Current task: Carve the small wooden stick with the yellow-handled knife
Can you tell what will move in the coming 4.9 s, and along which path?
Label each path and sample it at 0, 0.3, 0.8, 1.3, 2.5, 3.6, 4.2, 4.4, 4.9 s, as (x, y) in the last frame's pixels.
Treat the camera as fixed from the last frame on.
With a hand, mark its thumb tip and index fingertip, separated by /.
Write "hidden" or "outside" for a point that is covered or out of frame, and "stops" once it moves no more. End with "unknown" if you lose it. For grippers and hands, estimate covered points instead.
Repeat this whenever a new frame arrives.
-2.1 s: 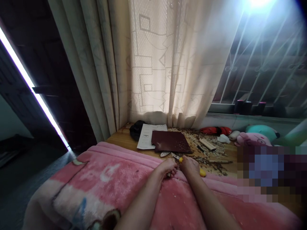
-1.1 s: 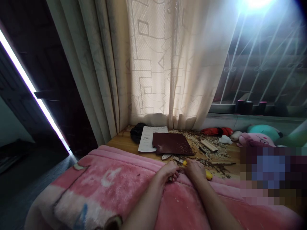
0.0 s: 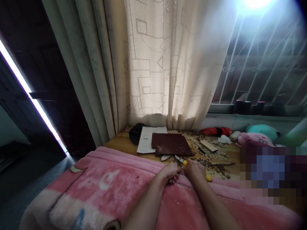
small wooden stick: (175, 174) (174, 174) (175, 173) (176, 167) (174, 173) (174, 169) (172, 171) stops

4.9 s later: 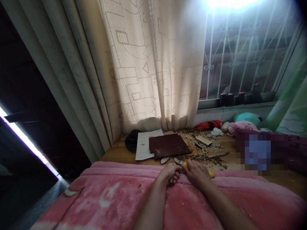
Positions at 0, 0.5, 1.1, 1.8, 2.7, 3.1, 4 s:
right hand: (184, 165)/(188, 166) (184, 164)/(188, 164) (185, 163)/(189, 165) (183, 165)/(187, 166) (184, 159)/(188, 161) (184, 162)/(188, 164) (183, 164)/(187, 165)

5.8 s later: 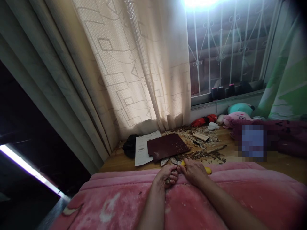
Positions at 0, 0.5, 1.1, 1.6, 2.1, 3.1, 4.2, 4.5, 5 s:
right hand: (181, 165)/(186, 165) (181, 163)/(185, 164) (181, 164)/(186, 165) (181, 165)/(185, 165) (180, 164)/(184, 164) (182, 161)/(186, 162) (181, 163)/(185, 163) (182, 159)/(187, 160) (182, 162)/(187, 163)

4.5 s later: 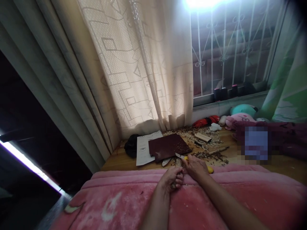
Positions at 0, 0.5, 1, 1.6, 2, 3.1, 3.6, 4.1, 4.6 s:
left hand: (183, 169)/(184, 172) (180, 166)/(182, 171) (180, 167)/(181, 170) (180, 168)/(180, 171) (181, 168)/(181, 171) (181, 169)/(182, 170) (182, 167)/(182, 170) (181, 167)/(183, 170) (180, 163)/(181, 164)
right hand: (184, 159)/(189, 160) (185, 162)/(189, 163) (184, 166)/(188, 166) (186, 159)/(191, 160) (184, 166)/(188, 166) (184, 165)/(188, 165) (184, 163)/(187, 163) (187, 158)/(191, 159) (187, 158)/(191, 160)

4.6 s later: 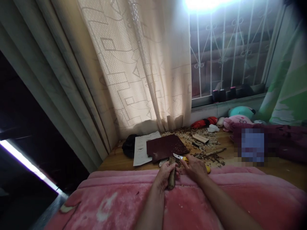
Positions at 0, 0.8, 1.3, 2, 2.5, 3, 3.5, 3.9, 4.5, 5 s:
small wooden stick: (172, 174) (170, 174) (170, 175) (169, 176) (168, 177) (169, 177) (168, 176) (167, 176) (167, 177) (167, 179)
left hand: (176, 164)/(177, 165) (176, 167)/(176, 164) (176, 168)/(176, 166) (175, 168)/(175, 165) (176, 169)/(176, 166) (176, 168)/(176, 167) (176, 168)/(173, 171) (175, 168)/(177, 169) (176, 169)/(176, 172) (175, 171)/(172, 174)
right hand: (183, 160)/(187, 161) (181, 164)/(185, 164) (180, 165)/(184, 167) (181, 163)/(185, 164) (180, 166)/(184, 166) (180, 166)/(184, 166) (184, 160)/(188, 161) (180, 165)/(184, 166) (180, 166)/(184, 167) (184, 160)/(188, 162)

